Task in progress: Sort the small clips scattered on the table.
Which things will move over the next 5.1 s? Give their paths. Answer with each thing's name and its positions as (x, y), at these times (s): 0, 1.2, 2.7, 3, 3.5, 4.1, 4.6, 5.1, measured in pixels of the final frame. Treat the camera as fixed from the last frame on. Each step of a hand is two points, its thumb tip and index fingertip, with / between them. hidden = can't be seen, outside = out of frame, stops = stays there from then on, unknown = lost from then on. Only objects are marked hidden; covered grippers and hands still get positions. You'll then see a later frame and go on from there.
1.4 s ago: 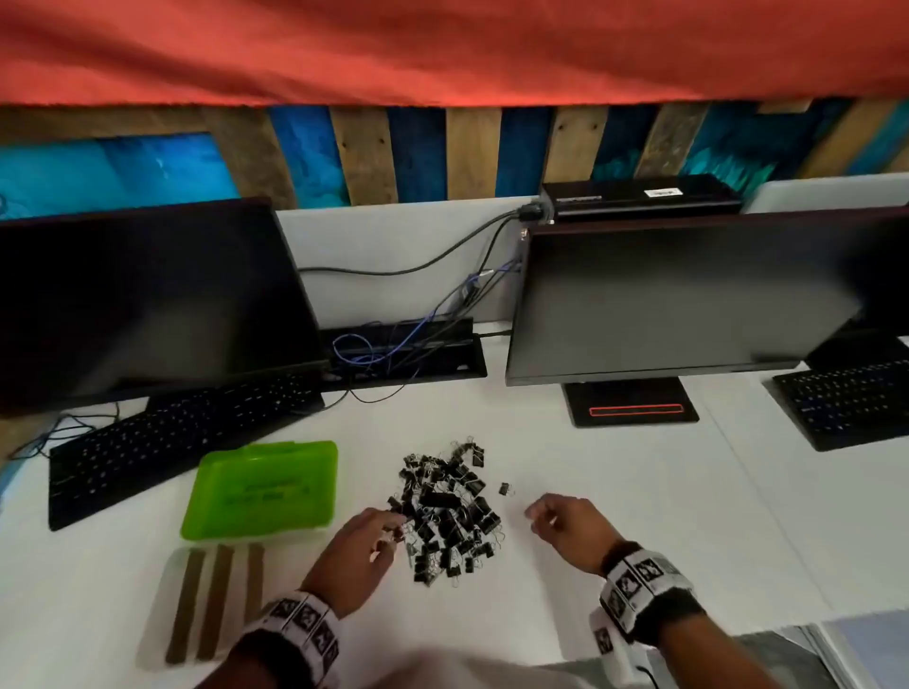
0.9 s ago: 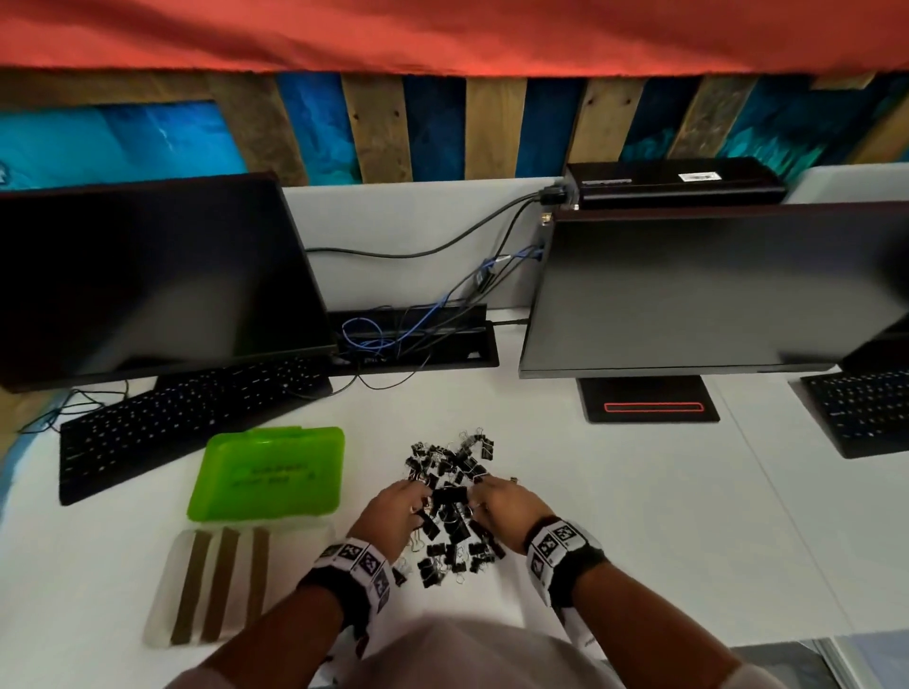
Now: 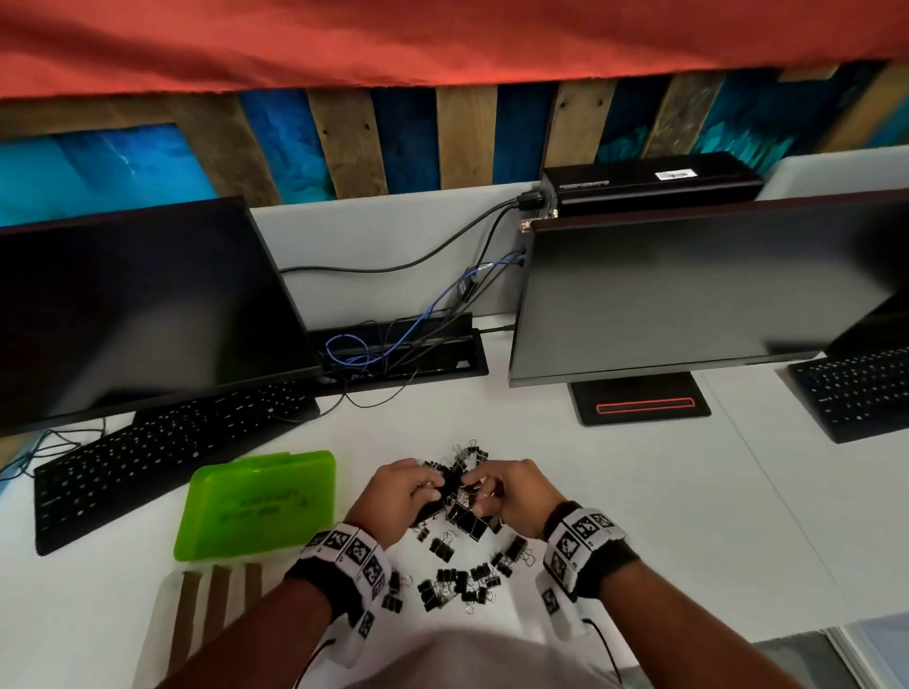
bunch of large black binder clips: (454, 497) (615, 511) (595, 482) stops
bunch of medium black binder clips: (466, 580) (466, 580) (466, 580) (466, 580) (466, 580) (466, 580) (474, 565) (438, 569)
left hand: (436, 488)/(444, 480) (528, 498)/(580, 460) (429, 530)/(418, 476) (420, 563)/(416, 488) (437, 546)/(430, 484) (445, 575)/(462, 530) (446, 557)/(463, 544) (399, 553)/(415, 550)
right hand: (477, 507)/(465, 485) (628, 545)/(617, 488) (478, 494)/(452, 470) (471, 487)/(452, 485) (581, 485)/(568, 477) (525, 573)/(505, 562) (494, 537)/(485, 540) (463, 558)/(453, 560)

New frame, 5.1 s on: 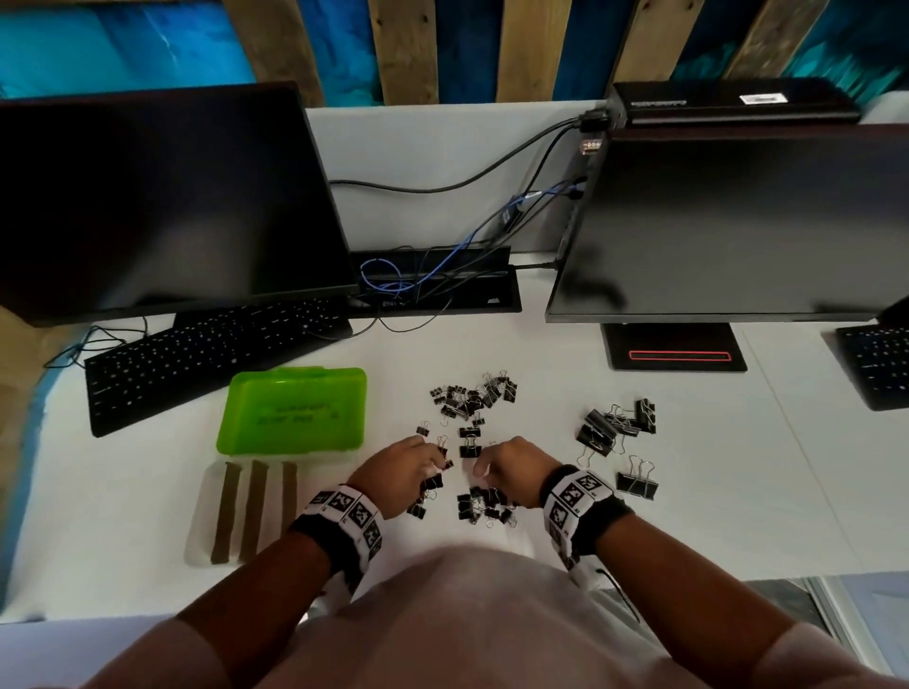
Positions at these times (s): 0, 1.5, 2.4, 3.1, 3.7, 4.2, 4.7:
bunch of medium black binder clips: (469, 480) (609, 525) (587, 513) stops
left hand: (427, 465)/(442, 465) (586, 505)/(604, 498) (464, 423)/(489, 388) (465, 409)/(467, 384) (457, 407)/(463, 402) (456, 401)/(459, 400) (469, 418)/(485, 418)
right hand: (488, 477)/(477, 477) (634, 518)/(617, 506) (559, 417)/(537, 408) (500, 406)/(482, 394) (531, 407)/(532, 407) (535, 416)/(533, 421) (505, 442)/(500, 446)

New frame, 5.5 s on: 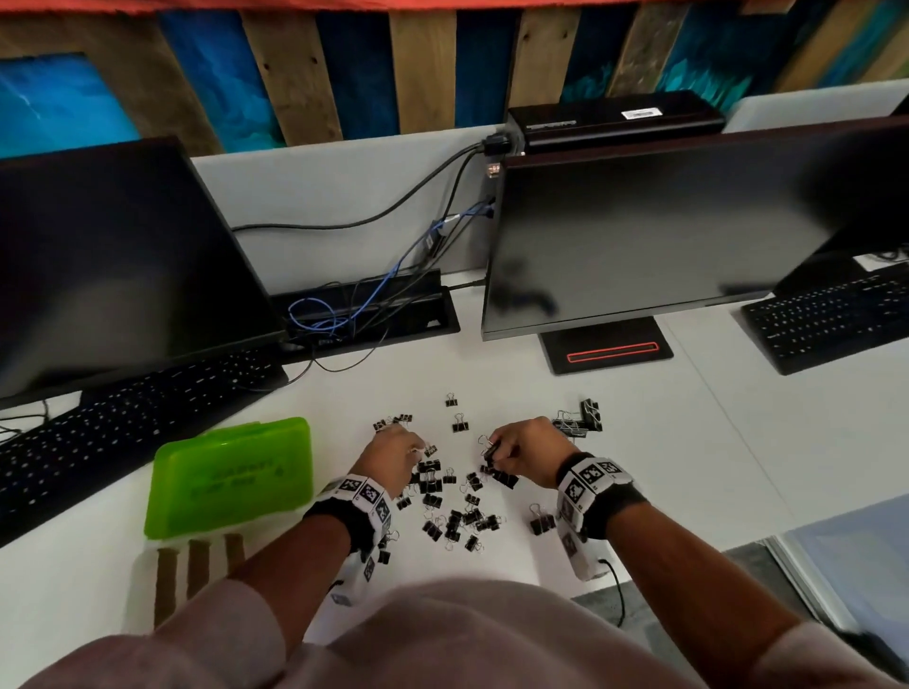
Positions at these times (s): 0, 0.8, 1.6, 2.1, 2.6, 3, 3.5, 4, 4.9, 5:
bunch of medium black binder clips: (543, 523) (543, 523) (543, 523) (550, 518) (517, 522) (539, 516) (545, 509) stops
left hand: (417, 448)/(424, 442) (408, 475)/(420, 468) (532, 533)/(542, 521) (518, 538)/(546, 464) (491, 537)/(523, 489) (517, 531)/(539, 487) (443, 477)/(462, 437) (369, 504)/(386, 475) (371, 484)/(374, 484) (369, 481)/(374, 480)
right hand: (502, 462)/(500, 466) (550, 506)/(550, 508) (606, 510)/(585, 496) (565, 565)/(575, 479) (521, 561)/(523, 493) (546, 545)/(542, 491) (508, 464)/(511, 454) (468, 497)/(449, 468) (427, 549)/(393, 488) (423, 553)/(392, 496)

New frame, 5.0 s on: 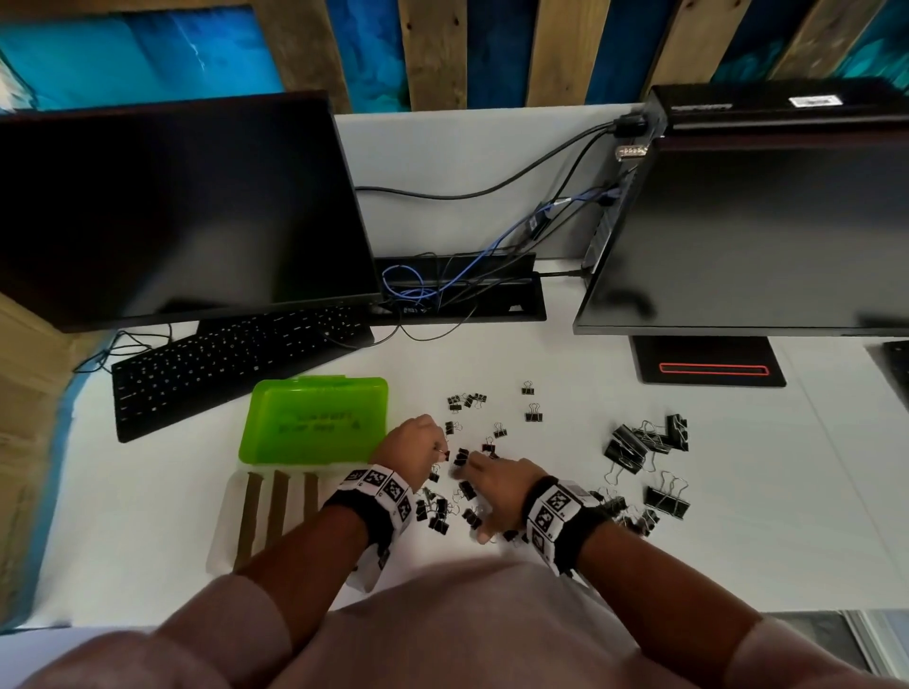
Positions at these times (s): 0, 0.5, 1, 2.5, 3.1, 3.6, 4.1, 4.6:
bunch of small black binder clips: (466, 490) (465, 469) (458, 477) (536, 499) (567, 397) stops
left hand: (438, 451)/(444, 452) (434, 475)/(450, 466) (440, 483)/(457, 477) (488, 505)/(492, 512) (541, 383)/(553, 399) (556, 388)/(575, 380) (505, 407)/(527, 392) (445, 431)/(485, 428)
right hand: (482, 532)/(458, 471) (503, 486)/(479, 474) (480, 497)/(471, 498) (554, 504)/(552, 501) (594, 403)/(589, 403) (589, 398)/(580, 398) (540, 428)/(526, 418) (524, 459)/(494, 447)

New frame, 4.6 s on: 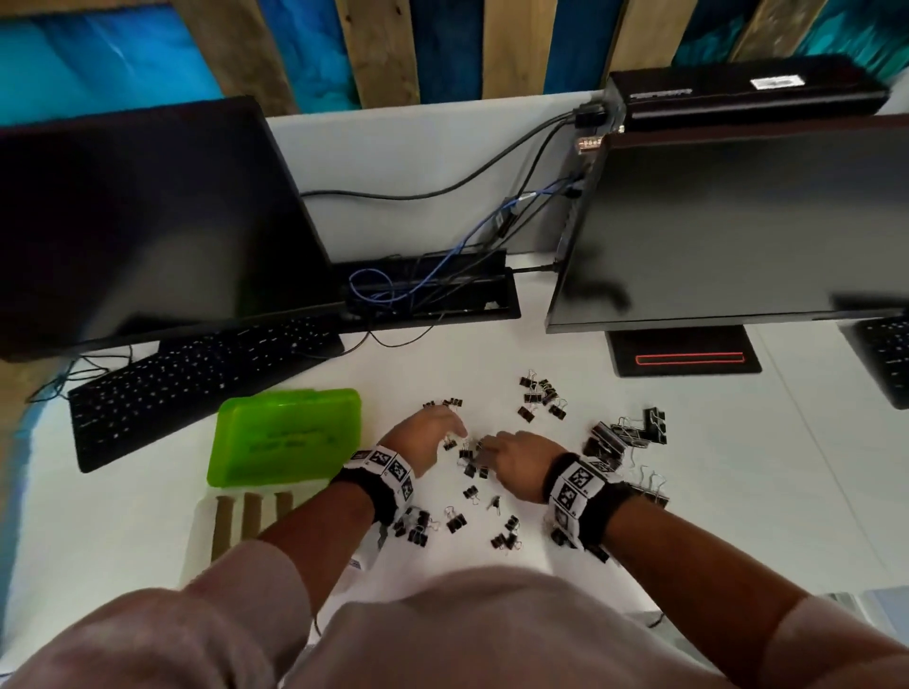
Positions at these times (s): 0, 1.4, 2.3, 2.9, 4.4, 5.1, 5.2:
left hand: (420, 441)/(461, 434) (392, 496)/(410, 482) (391, 492)/(403, 501) (400, 485)/(420, 496) (518, 409)/(534, 409) (429, 471)/(451, 446) (421, 477)/(451, 444)
right hand: (501, 465)/(471, 453) (481, 513)/(466, 528) (454, 511)/(442, 519) (446, 514)/(441, 522) (560, 398)/(545, 399) (505, 531)/(477, 489) (484, 520)/(472, 486)

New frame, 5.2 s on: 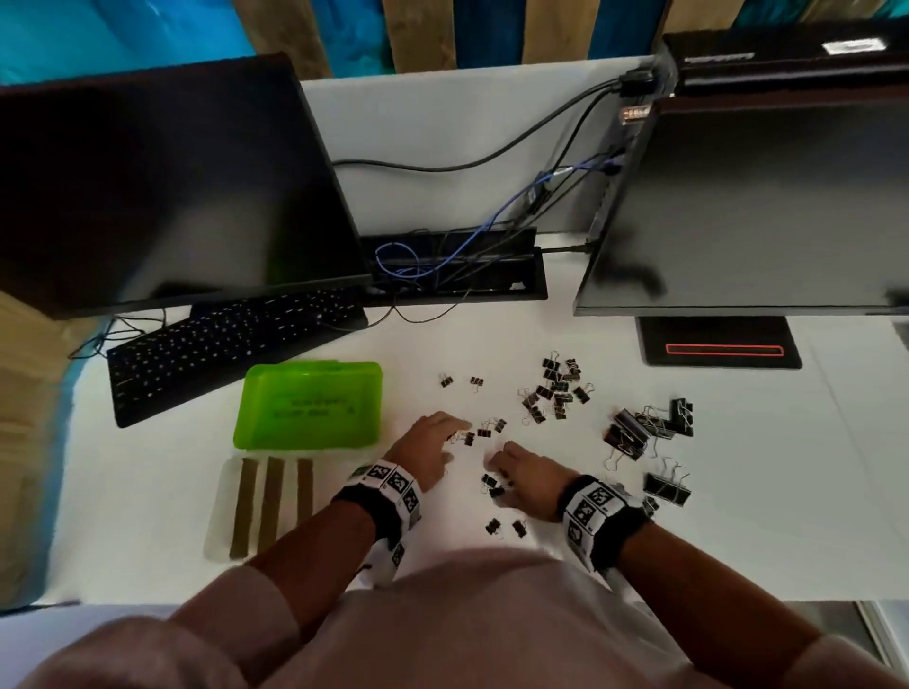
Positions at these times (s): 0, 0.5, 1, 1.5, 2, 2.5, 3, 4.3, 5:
bunch of tiny black binder clips: (481, 433) (481, 433) (449, 442) (435, 448) (477, 457) (477, 457) (477, 457) (450, 463) (440, 460)
left hand: (438, 453)/(470, 422) (418, 413)/(444, 369) (430, 421)/(464, 397) (409, 495)/(424, 433) (408, 512)/(425, 497) (507, 426)/(521, 414) (497, 388)/(522, 366) (424, 494)/(457, 431) (424, 475)/(454, 404)
right hand: (499, 499)/(489, 466) (531, 527)/(498, 461) (477, 470)/(465, 453) (448, 479)/(443, 490) (512, 436)/(499, 437) (555, 437)/(542, 425) (581, 407)/(558, 401) (469, 489)/(457, 434) (445, 512)/(445, 427)

